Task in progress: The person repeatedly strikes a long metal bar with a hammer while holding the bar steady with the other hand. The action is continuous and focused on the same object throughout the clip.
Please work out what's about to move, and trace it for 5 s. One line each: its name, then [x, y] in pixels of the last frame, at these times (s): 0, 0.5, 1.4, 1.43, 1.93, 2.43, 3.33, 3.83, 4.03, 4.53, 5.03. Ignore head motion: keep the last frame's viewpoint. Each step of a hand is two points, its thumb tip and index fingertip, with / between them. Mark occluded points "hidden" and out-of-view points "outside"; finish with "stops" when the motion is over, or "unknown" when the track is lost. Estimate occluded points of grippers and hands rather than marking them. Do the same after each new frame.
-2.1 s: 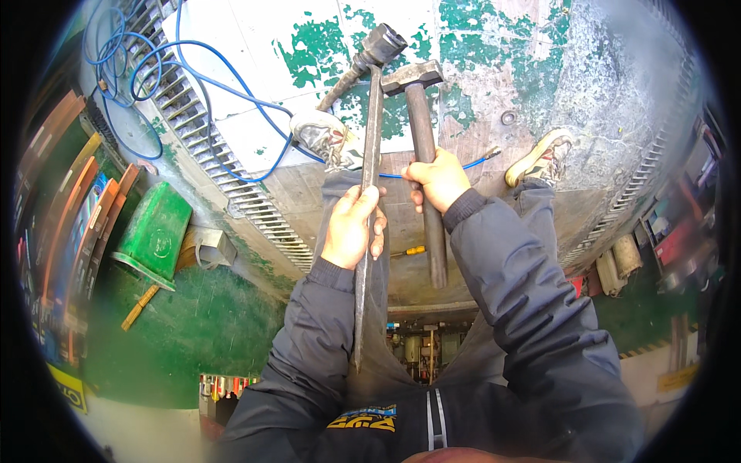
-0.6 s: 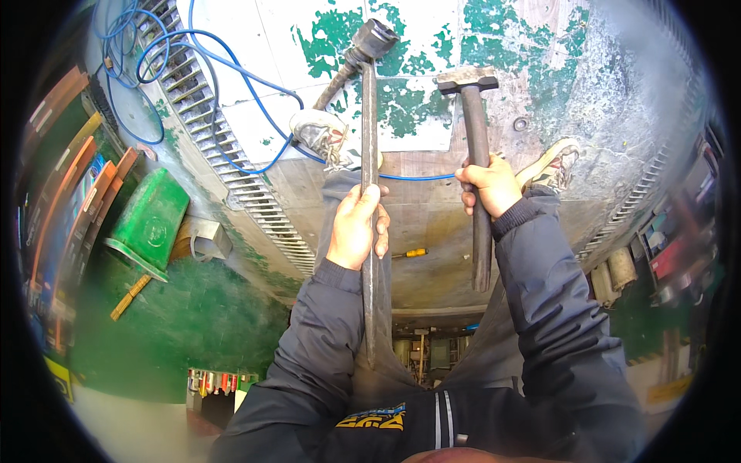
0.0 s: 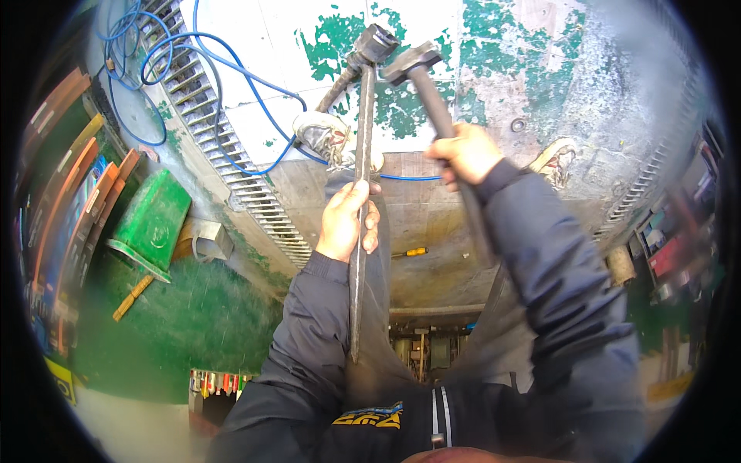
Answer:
long steel pry bar: [361, 199] [355, 197] [341, 205] [340, 205] [328, 201] [319, 199] [329, 214] [337, 218] [337, 219] [348, 223] [390, 215]
hammer with dark handle: [446, 133] [527, 157] [457, 137] [454, 137] [387, 137] [402, 136] [430, 133] [486, 81] [478, 72] [456, 50] [456, 50]
axle shaft with CV joint: [351, 72] [351, 72] [351, 72] [351, 72] [351, 72] [351, 72] [351, 72] [351, 72] [351, 72] [327, 106] [402, 99]
left hand: [361, 181]/[378, 191] [351, 181]/[371, 191] [338, 188]/[356, 190] [337, 188]/[355, 189] [325, 185]/[345, 187] [315, 181]/[338, 189] [324, 199]/[342, 202] [335, 203]/[348, 210] [337, 205]/[347, 212] [349, 212]/[358, 219] [397, 206]/[402, 212]
right hand: [434, 147]/[442, 145] [523, 112]/[519, 102] [430, 154]/[439, 151] [425, 153]/[435, 150] [359, 159]/[368, 158] unknown

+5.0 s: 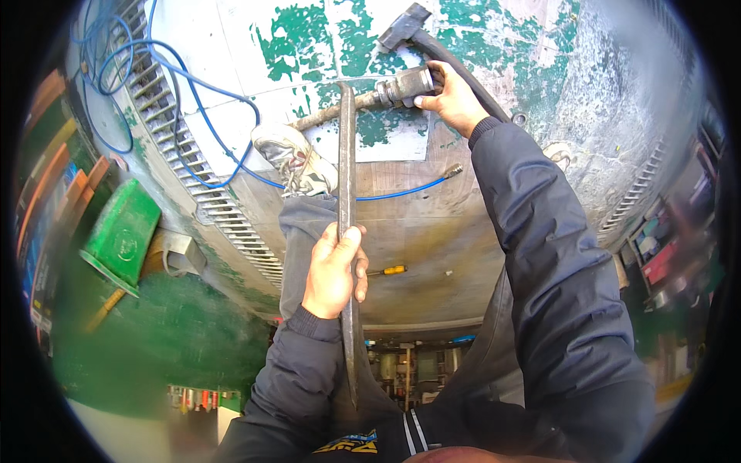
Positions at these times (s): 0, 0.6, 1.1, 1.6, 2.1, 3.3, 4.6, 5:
long steel pry bar: [346, 237] [374, 239] [392, 250] [397, 251] [378, 248] [339, 259] [328, 255] [334, 291]
hammer with dark handle: [440, 56] [445, 75] [483, 111] [528, 186] [485, 201] [463, 223] [685, 281] [388, 246]
left hand: [354, 228]/[363, 233] [379, 236]/[391, 241] [405, 238]/[405, 246] [412, 247]/[404, 259] [393, 229]/[394, 241] [355, 248]/[358, 253] [346, 231]/[348, 243] [345, 277]/[348, 279]
right hand: [417, 100]/[425, 64] [466, 102]/[470, 84] [476, 122]/[473, 116] [519, 193]/[520, 196] [464, 236]/[470, 218] [444, 253]/[449, 246] [707, 247]/[698, 255] [377, 290]/[380, 271]

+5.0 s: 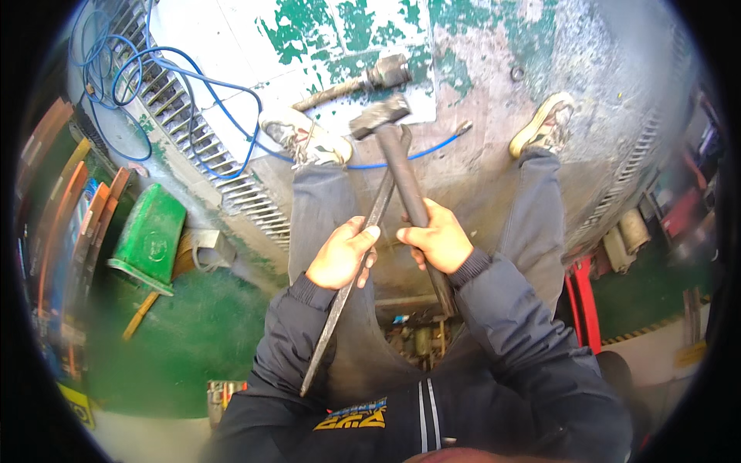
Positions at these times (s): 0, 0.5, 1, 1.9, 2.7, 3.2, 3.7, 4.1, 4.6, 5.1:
long steel pry bar: [365, 243] [339, 222] [350, 210] [375, 199] [367, 198] [358, 199] [339, 225] [360, 217] [348, 208] [338, 204]
hammer with dark handle: [410, 191] [519, 69] [502, 48] [504, 55] [492, 146] [640, 173] [476, 184] [495, 168] [410, 148] [674, 179]
axle shaft with CV joint: [357, 84] [357, 84] [355, 83] [339, 78] stops
left hand: [373, 227]/[376, 231] [343, 207]/[351, 203] [356, 200]/[362, 194] [385, 191]/[387, 187] [377, 178]/[385, 181] [368, 173]/[377, 178] [351, 203]/[354, 202] [369, 193]/[374, 191] [358, 181]/[365, 179] [350, 177]/[359, 178]
right hand: [404, 236]/[405, 219] [507, 80]/[508, 76] [395, 53]/[399, 69] [489, 74]/[516, 67] [475, 169]/[478, 163] [634, 170]/[630, 177] [463, 197]/[466, 194] [477, 177]/[482, 178] [391, 163]/[396, 158] [684, 129]/[677, 121]

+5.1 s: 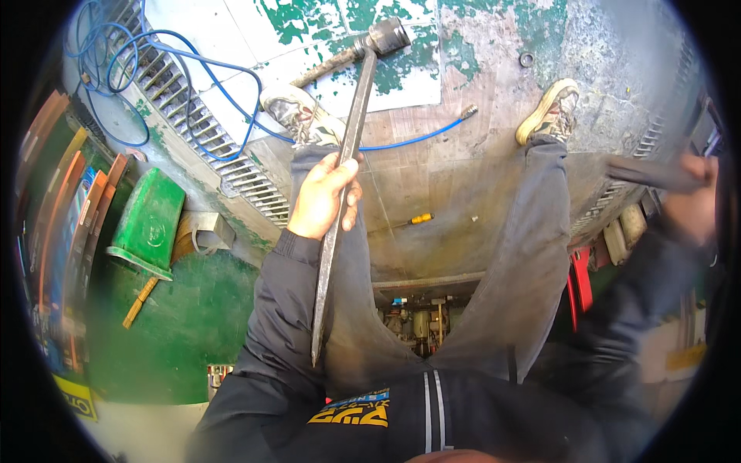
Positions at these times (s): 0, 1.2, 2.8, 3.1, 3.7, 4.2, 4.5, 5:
long steel pry bar: [339, 188] [360, 190] [375, 199] [380, 199] [394, 200] [408, 182] [392, 176] [385, 174]
hammer with dark handle: [683, 182] [462, 126] [527, 63] [519, 48] [519, 48] [521, 48] [513, 58] [513, 108]
axle shaft with CV joint: [347, 56] [347, 56] [347, 56] [347, 56] [369, 53] [429, 28] stops
left hand: [352, 160]/[361, 161] [373, 162]/[380, 164] [387, 184]/[387, 181] [393, 185]/[393, 182] [408, 194]/[406, 190] [424, 178]/[422, 172] [406, 167]/[411, 163] [398, 155]/[409, 156]
right hand: [695, 133]/[690, 124] [443, 133]/[448, 133] [516, 71]/[519, 72] [402, 34]/[411, 53] [418, 48]/[430, 36] [508, 53]/[536, 41] [501, 73]/[518, 66] [505, 117]/[497, 107]

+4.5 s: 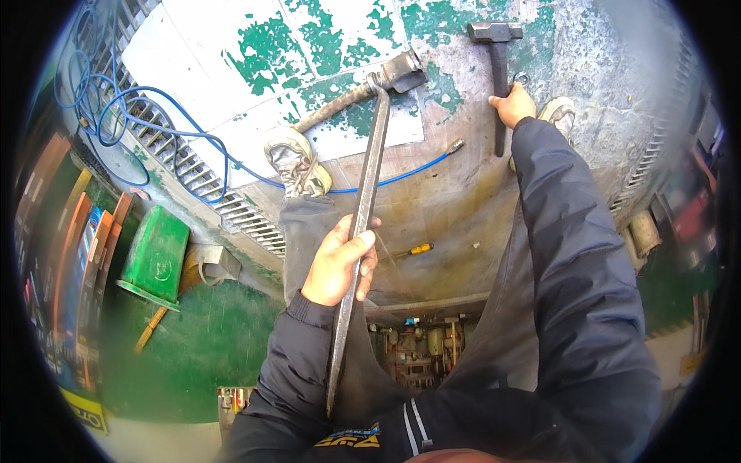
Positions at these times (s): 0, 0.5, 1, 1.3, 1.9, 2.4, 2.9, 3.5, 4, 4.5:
long steel pry bar: [358, 241] [350, 239] [341, 239] [338, 237] [334, 259] [339, 249] [332, 247] [312, 273] [340, 265] [332, 256]
hammer with dark handle: [501, 81] [493, 150] [553, 162] [694, 211] [475, 202] [455, 196] [583, 176] [416, 247] [453, 213] [396, 205]
left hand: [370, 233]/[379, 223] [360, 222]/[376, 218] [347, 213]/[369, 212] [341, 212]/[364, 213] [338, 237]/[360, 233] [343, 220]/[364, 222] [333, 213]/[359, 220] [310, 237]/[337, 242] [339, 236]/[365, 242] [332, 222]/[357, 229]
right hand: [489, 100]/[508, 89] [482, 164]/[475, 150] [547, 199]/[550, 188] [683, 152]/[677, 154] [454, 216]/[462, 215] [435, 212]/[444, 207] [581, 199]/[580, 205] [402, 266]/[409, 261] [436, 225]/[443, 223] [378, 221]/[385, 216]

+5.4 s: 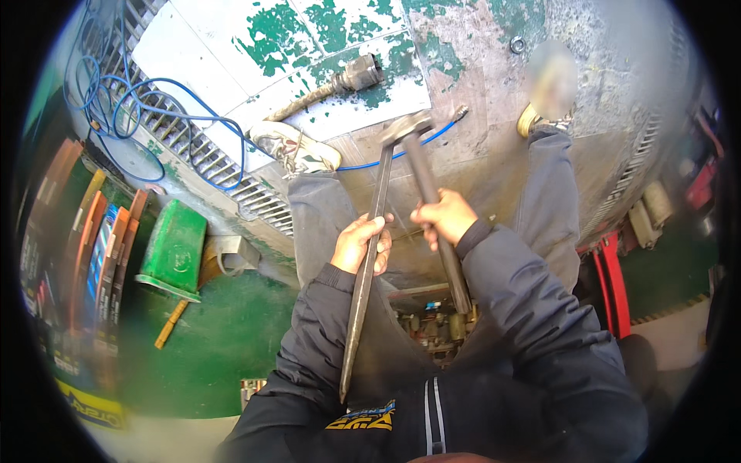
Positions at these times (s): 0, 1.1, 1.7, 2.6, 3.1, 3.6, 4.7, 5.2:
long steel pry bar: [370, 252] [333, 220] [384, 204] [376, 202] [372, 206] [353, 227] [374, 231] [352, 212]
hammer with dark handle: [428, 194] [479, 29] [479, 29] [499, 127] [633, 135] [431, 174] [489, 216] [453, 208]
axle shaft with CV joint: [325, 90] [328, 91] [368, 78] stops
left hand: [376, 217]/[387, 219] [341, 217]/[349, 204] [373, 187]/[404, 188] [364, 168]/[398, 171] [368, 165]/[396, 173] [365, 175]/[387, 186] [376, 197]/[385, 209] [355, 183]/[369, 197]
right hand: [421, 208]/[429, 204] [372, 75]/[360, 63] [440, 61]/[453, 28] [477, 131]/[479, 119] [630, 138]/[617, 125] [425, 183]/[427, 170] [473, 210]/[476, 206] [436, 210]/[439, 202]

